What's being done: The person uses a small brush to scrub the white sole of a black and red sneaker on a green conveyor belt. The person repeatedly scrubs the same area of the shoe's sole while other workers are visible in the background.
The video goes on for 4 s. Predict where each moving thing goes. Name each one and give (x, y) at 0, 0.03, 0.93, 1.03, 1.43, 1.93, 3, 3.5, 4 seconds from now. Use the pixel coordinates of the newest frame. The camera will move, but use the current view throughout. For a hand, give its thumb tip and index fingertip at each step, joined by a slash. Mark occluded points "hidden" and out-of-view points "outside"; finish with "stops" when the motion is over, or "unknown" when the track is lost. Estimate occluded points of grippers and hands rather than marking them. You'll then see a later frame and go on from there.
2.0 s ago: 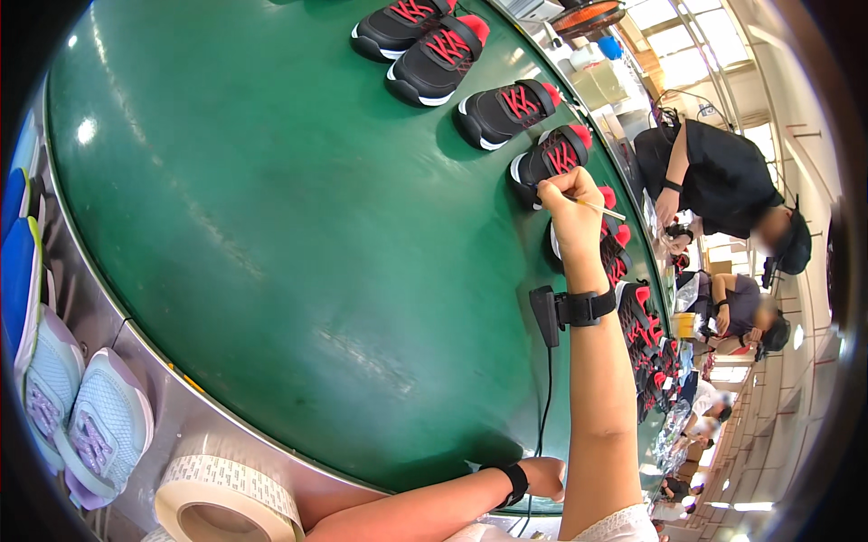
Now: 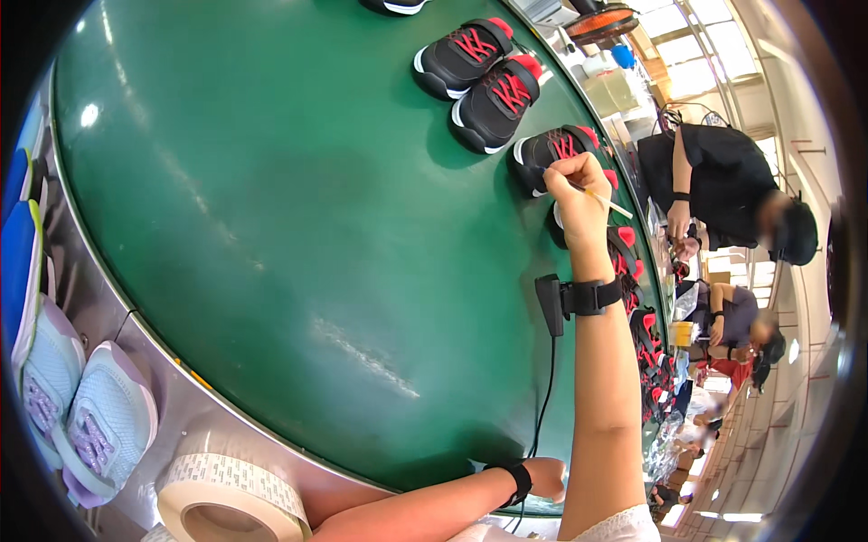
small wooden-handled brush: (594, 196) (593, 196) (598, 217) (598, 220) (601, 234) (614, 229) (588, 236) (595, 248) (602, 257)
right hand: (551, 171)/(560, 173) (549, 170)/(557, 173) (557, 204)/(570, 207) (557, 208)/(569, 210) (562, 218)/(574, 223) (569, 205)/(580, 211) (545, 213)/(555, 217) (552, 228)/(564, 233) (559, 240)/(570, 244)

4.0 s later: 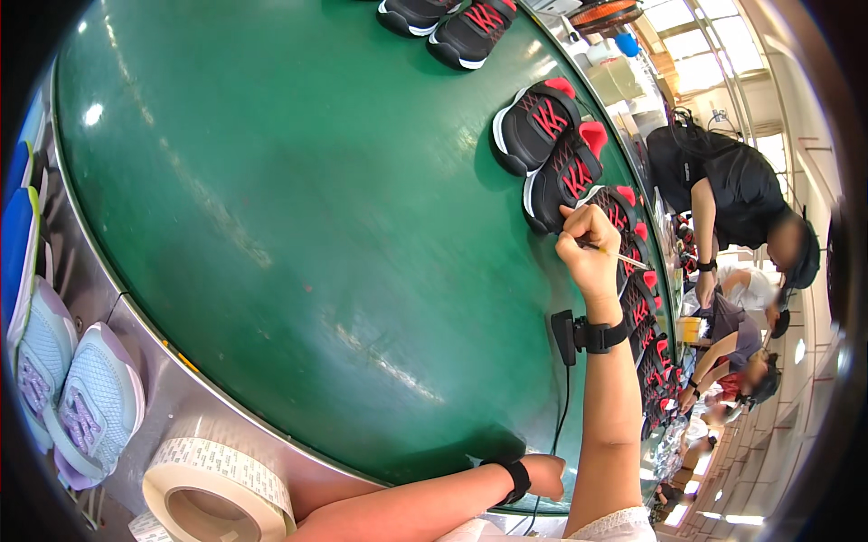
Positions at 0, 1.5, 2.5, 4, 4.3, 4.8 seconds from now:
small wooden-handled brush: (608, 252) (633, 238) (612, 246) (621, 279) (636, 229) (591, 172)
left hand: (554, 500)/(554, 476) (567, 501)/(564, 477) (572, 494)/(579, 474) (569, 488)/(568, 466) (600, 480)/(592, 462) (610, 428)/(616, 415)
right hand: (563, 233)/(575, 237) (600, 197)/(586, 196) (570, 224)/(582, 231) (587, 254)/(597, 263) (591, 186)/(600, 197) (545, 151)/(554, 159)

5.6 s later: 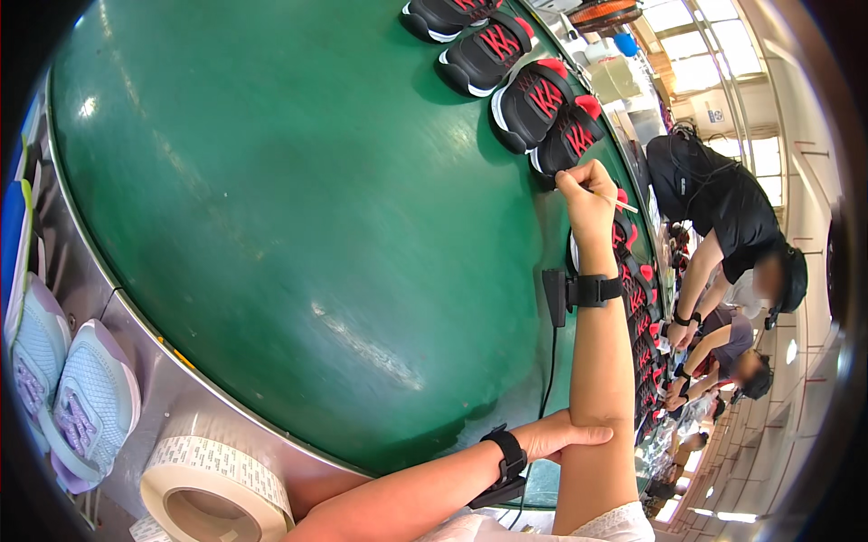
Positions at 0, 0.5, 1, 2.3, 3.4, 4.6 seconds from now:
small wooden-handled brush: (601, 196) (608, 215) (613, 226) (600, 218) (613, 245) (621, 266)
left hand: (615, 428)/(615, 419) (610, 437)/(608, 427) (610, 439)/(606, 429) (609, 439)/(607, 431) (604, 453)/(598, 439) (596, 465)/(589, 457)
right hand: (563, 174)/(572, 183) (571, 190)/(580, 198) (577, 204)/(587, 212) (561, 189)/(570, 198) (577, 218)/(587, 228) (590, 240)/(598, 250)

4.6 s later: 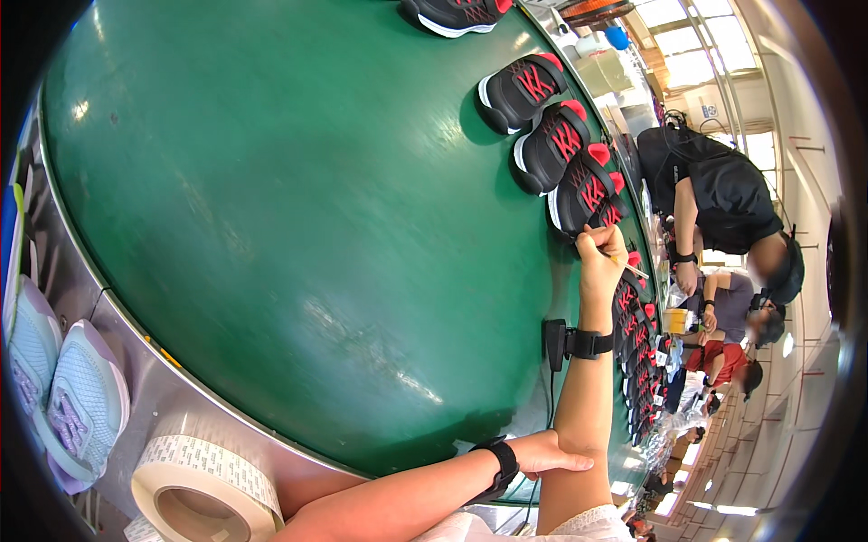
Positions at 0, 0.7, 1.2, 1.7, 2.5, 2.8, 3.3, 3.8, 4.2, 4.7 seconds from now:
small wooden-handled brush: (616, 260) (612, 271) (612, 235) (613, 250) (621, 270) (624, 276) (626, 281) (628, 294) (629, 246) (617, 254)
left hand: (593, 462)/(586, 454) (590, 468)/(581, 454) (603, 434)/(599, 404) (608, 437)/(600, 407) (600, 450)/(598, 421) (595, 455)/(596, 430) unknown
right hand: (584, 234)/(592, 244) (575, 246)/(587, 255) (570, 200)/(578, 211) (577, 216)/(585, 227) (590, 237)/(595, 247) (593, 244)/(599, 255) (596, 255)/(603, 266) (601, 263)/(606, 274) (597, 205)/(603, 215) (583, 219)/(592, 229)

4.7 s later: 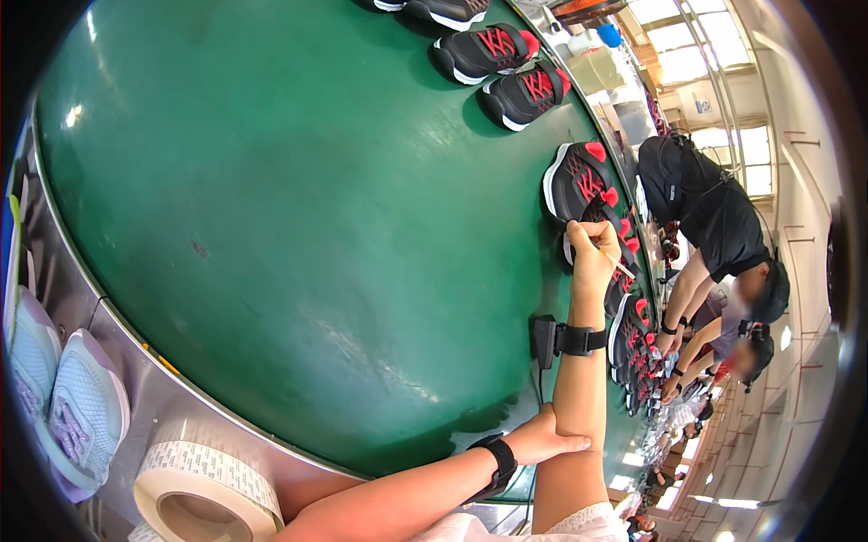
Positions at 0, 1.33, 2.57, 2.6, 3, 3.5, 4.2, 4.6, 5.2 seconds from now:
small wooden-handled brush: (608, 256) (630, 296) (592, 190) (590, 188) (586, 196) (594, 204) (607, 219) (590, 187) (580, 170)
left hand: (589, 441)/(572, 408) (576, 457)/(574, 421) (573, 403)/(542, 372) (574, 404)/(543, 370) (573, 405)/(543, 372) (584, 408)/(555, 376) (582, 417)/(556, 385) (590, 404)/(559, 370) (588, 395)/(557, 362)
right hand: (574, 221)/(582, 231) (601, 255)/(606, 264) (556, 156)/(564, 169) (555, 156)/(563, 167) (549, 170)/(559, 179) (558, 181)/(567, 190) (572, 196)/(582, 207) (546, 151)/(556, 162) (538, 146)/(547, 152)

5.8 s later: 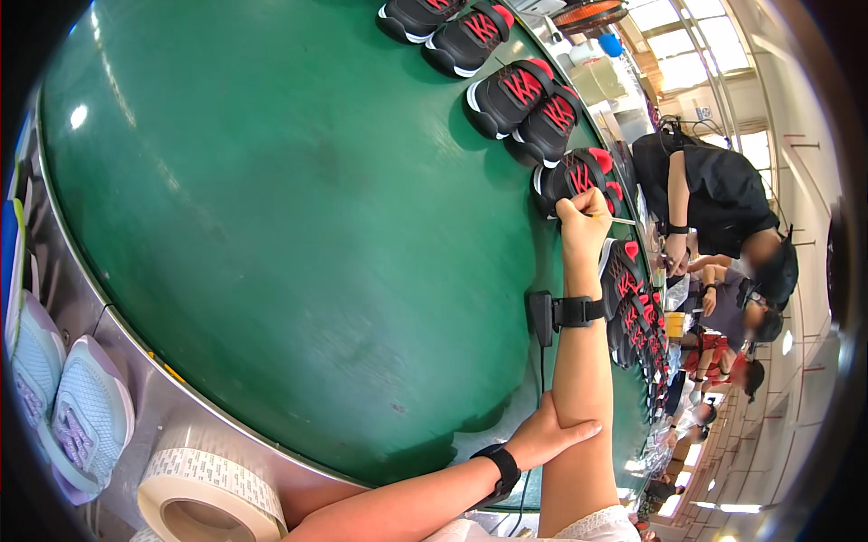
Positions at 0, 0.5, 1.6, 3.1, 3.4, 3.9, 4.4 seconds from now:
small wooden-handled brush: (602, 217) (620, 194) (599, 169) (554, 140) (561, 142) (567, 149) (570, 149)
left hand: (597, 424)/(574, 393) (601, 427)/(583, 389) (597, 412)/(587, 387) (586, 401)/(577, 377) (580, 400)/(577, 377) (573, 404)/(574, 381) (565, 405)/(569, 382)
right hand: (565, 204)/(575, 212) (578, 154)/(587, 164) (555, 152)/(566, 159) (508, 123)/(519, 129) (516, 127)/(528, 133) (522, 132)/(534, 140) (526, 137)/(538, 144)

